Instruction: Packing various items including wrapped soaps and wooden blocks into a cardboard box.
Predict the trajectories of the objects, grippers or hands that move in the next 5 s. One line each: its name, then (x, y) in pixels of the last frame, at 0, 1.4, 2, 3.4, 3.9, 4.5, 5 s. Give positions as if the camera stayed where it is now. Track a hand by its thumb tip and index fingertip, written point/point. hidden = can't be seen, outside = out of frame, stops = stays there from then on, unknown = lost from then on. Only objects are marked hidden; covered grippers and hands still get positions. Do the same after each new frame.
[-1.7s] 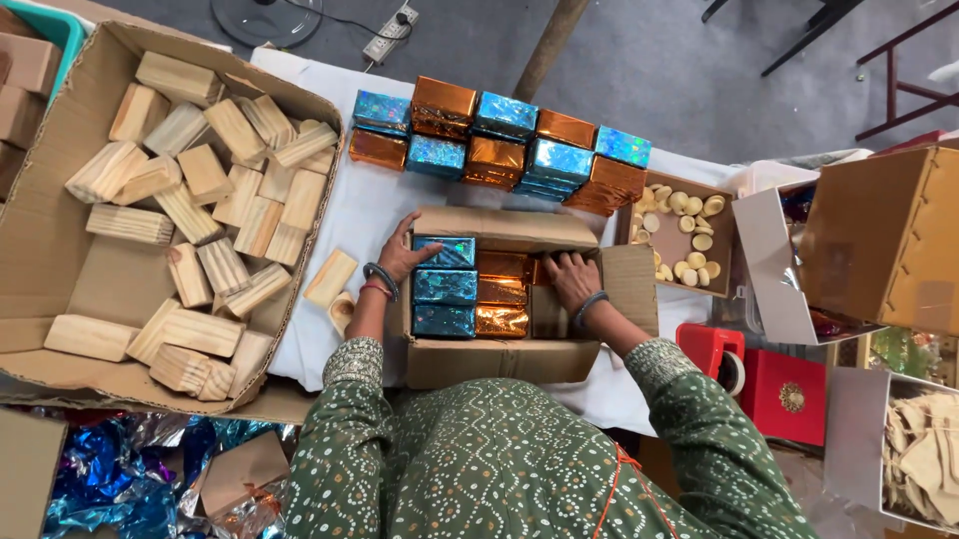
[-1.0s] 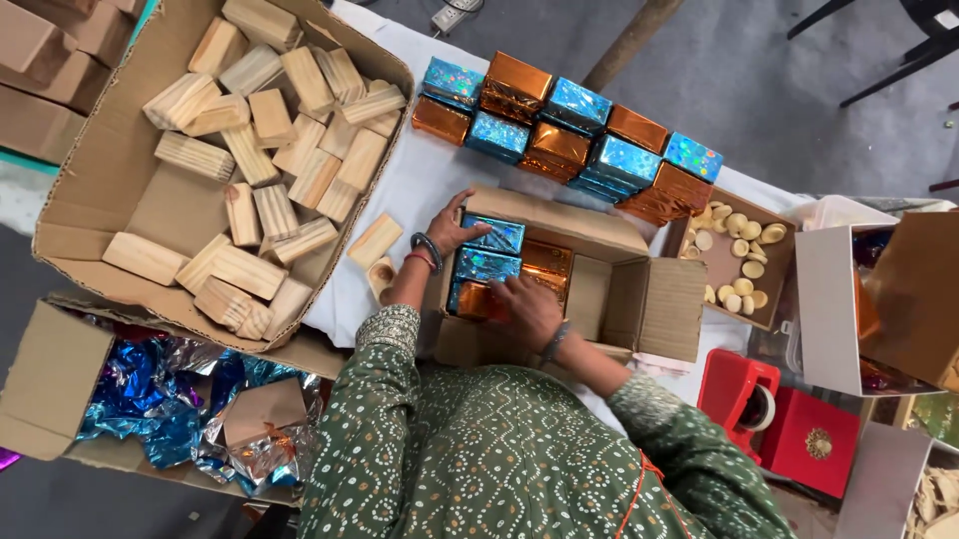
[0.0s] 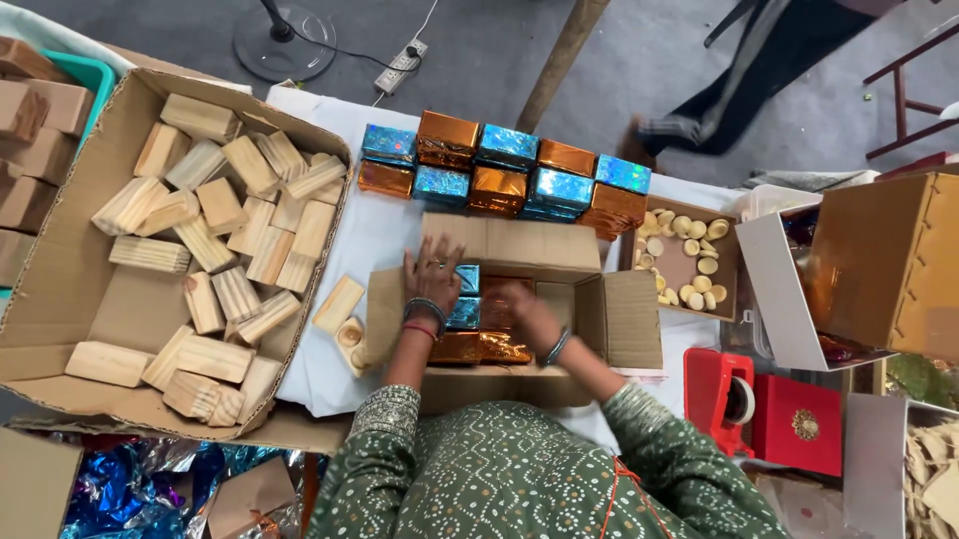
orange foil-wrapped soap: (566, 157) (570, 299) (547, 300) (555, 297) stops
blue foil-wrapped soap: (562, 189) (562, 189) (562, 189) (557, 178) (581, 227) (580, 284) (576, 284)
right hand: (498, 327)/(480, 309) (560, 296)/(577, 274) (546, 300)/(560, 288) (566, 211)/(573, 168) (592, 237)/(589, 216) (576, 304)/(596, 301) (577, 324)/(584, 291)

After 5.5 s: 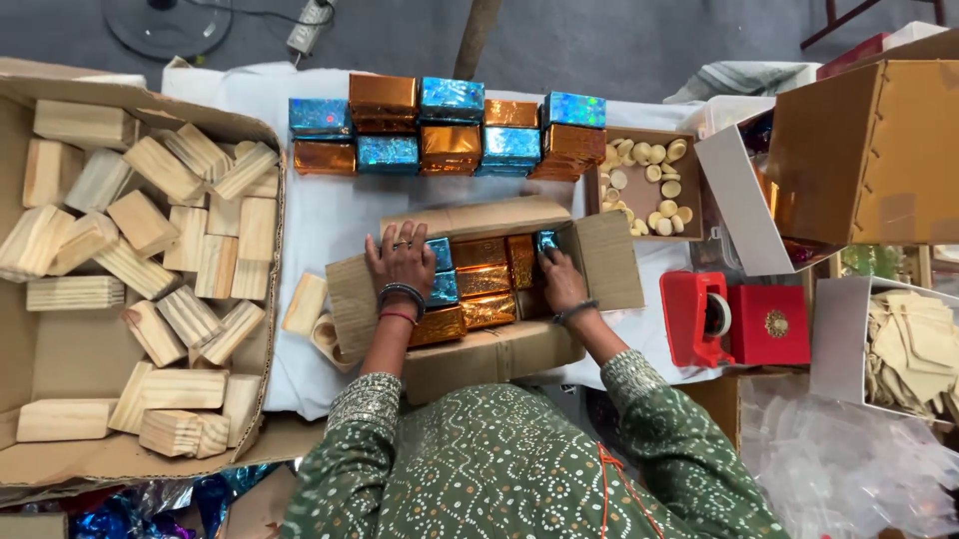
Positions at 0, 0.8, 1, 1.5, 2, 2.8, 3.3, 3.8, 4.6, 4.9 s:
orange foil-wrapped soap: (575, 144) (575, 144) (575, 144) (575, 144) (575, 144) (573, 151) (539, 297) (536, 306) stops
right hand: (553, 273)/(542, 252) (569, 117)/(582, 79) (565, 121)/(579, 83) (569, 122)/(578, 91) (588, 148)/(595, 121) (586, 170)/(584, 134) (547, 325)/(536, 281) (544, 313)/(545, 297) (555, 316)/(548, 297) (570, 305)/(570, 310)

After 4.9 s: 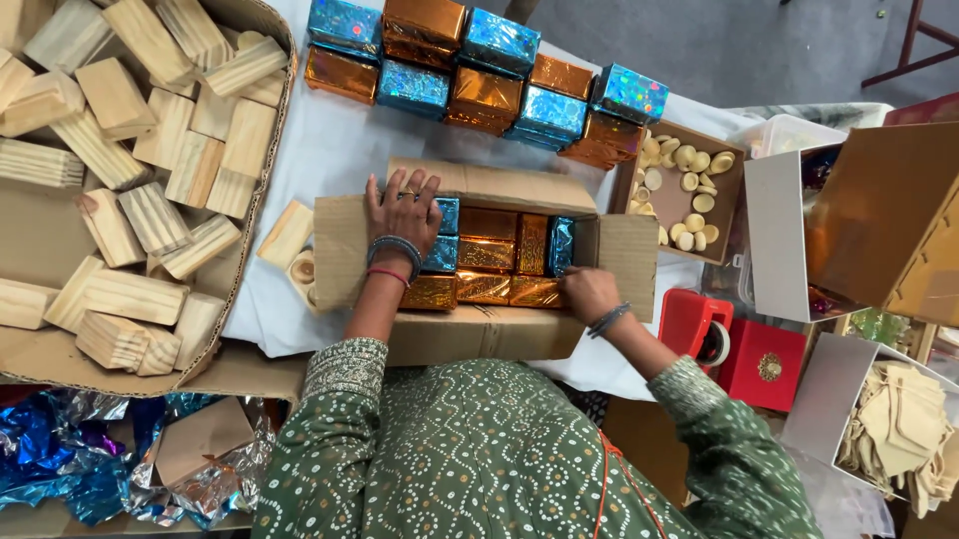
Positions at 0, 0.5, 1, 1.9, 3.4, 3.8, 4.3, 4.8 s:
blue foil-wrapped soap: (631, 93) (631, 93) (623, 86) (537, 255) (536, 240) stops
orange foil-wrapped soap: (611, 136) (611, 136) (611, 136) (611, 136) (594, 131) (604, 147) (574, 240) (568, 247)
right hand: (564, 289)/(563, 294) (532, 302)/(535, 302) (613, 126)/(641, 79) (525, 263)/(552, 238) (603, 146)/(604, 123) (598, 177)/(626, 144) (559, 255)/(590, 243) (560, 290)/(569, 248)

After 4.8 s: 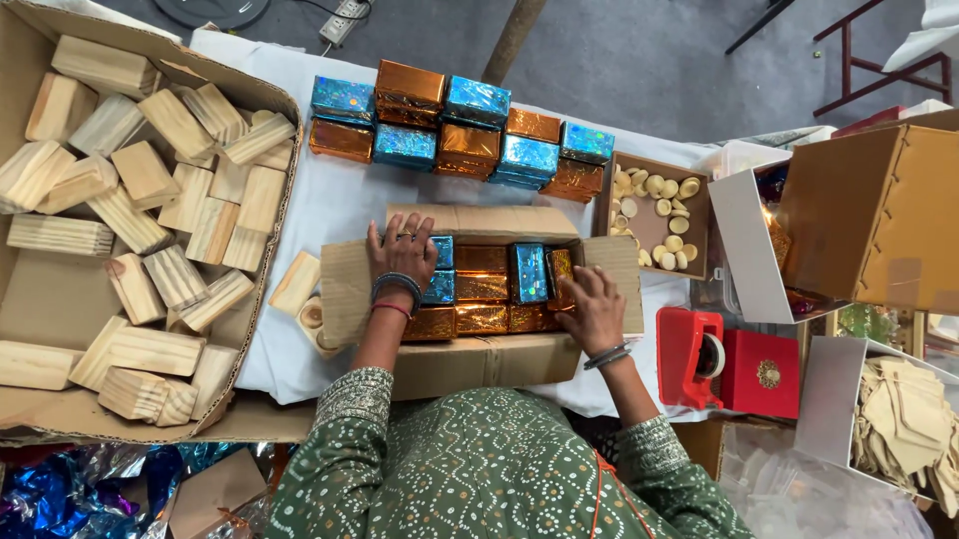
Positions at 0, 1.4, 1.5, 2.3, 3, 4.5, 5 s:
blue foil-wrapped soap: (587, 142) (590, 140) (600, 143) (538, 319) (545, 314) (536, 315) (536, 315)
orange foil-wrapped soap: (577, 177) (577, 177) (577, 177) (577, 177) (577, 177) (576, 176) (486, 268)
right hand: (559, 318)/(563, 277) (598, 169)/(612, 141) (608, 175)/(623, 143) (565, 325)/(553, 306) (512, 352)/(509, 328) (581, 195)/(601, 165) (489, 278)/(485, 245)

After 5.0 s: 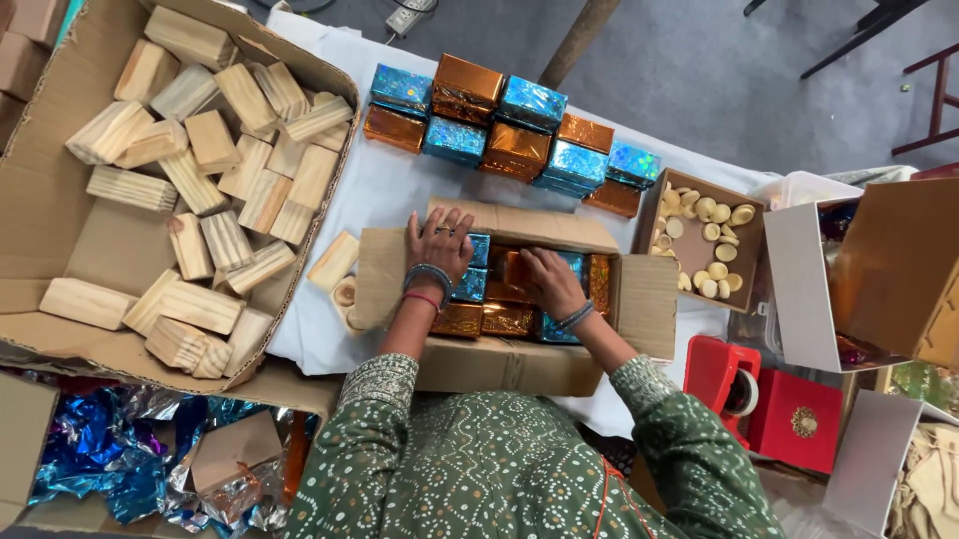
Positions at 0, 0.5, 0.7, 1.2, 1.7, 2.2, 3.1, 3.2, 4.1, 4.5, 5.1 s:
blue foil-wrapped soap: (577, 163) (577, 163) (577, 163) (577, 163) (571, 171) (516, 302) (515, 288) (515, 290) (521, 286) stops
orange foil-wrapped soap: (586, 133) (586, 133) (586, 133) (586, 133) (586, 133) (586, 133) (586, 133) (586, 133) (577, 133) (576, 208) (515, 319)
right hand: (520, 282)/(520, 249) (535, 281)/(533, 252) (535, 274)/(535, 261) (589, 196)/(603, 170) (583, 196)/(593, 161) (532, 323)/(525, 284) (536, 311)/(539, 292) (535, 311)/(540, 291) (583, 159)/(596, 114) (593, 241)/(595, 209) (535, 338)/(520, 306)

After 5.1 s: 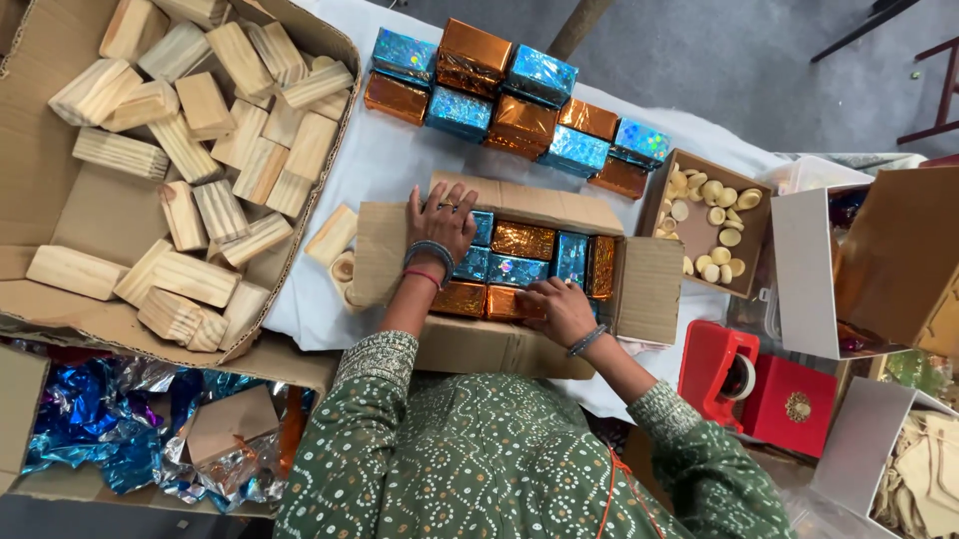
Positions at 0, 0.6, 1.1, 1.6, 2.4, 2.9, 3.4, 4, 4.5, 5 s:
blue foil-wrapped soap: (541, 75) (541, 75) (541, 75) (541, 75) (541, 75) (541, 75) (538, 73) (654, 190) (639, 257) (594, 261)
right hand: (533, 323)/(519, 291) (503, 312)/(504, 307) (506, 310)/(498, 292) (522, 315)/(519, 301) (570, 310)/(575, 292) (594, 219)/(596, 210) (551, 89)/(566, 43) (652, 217)/(679, 181) (641, 269)/(664, 259) (594, 275)/(618, 266)

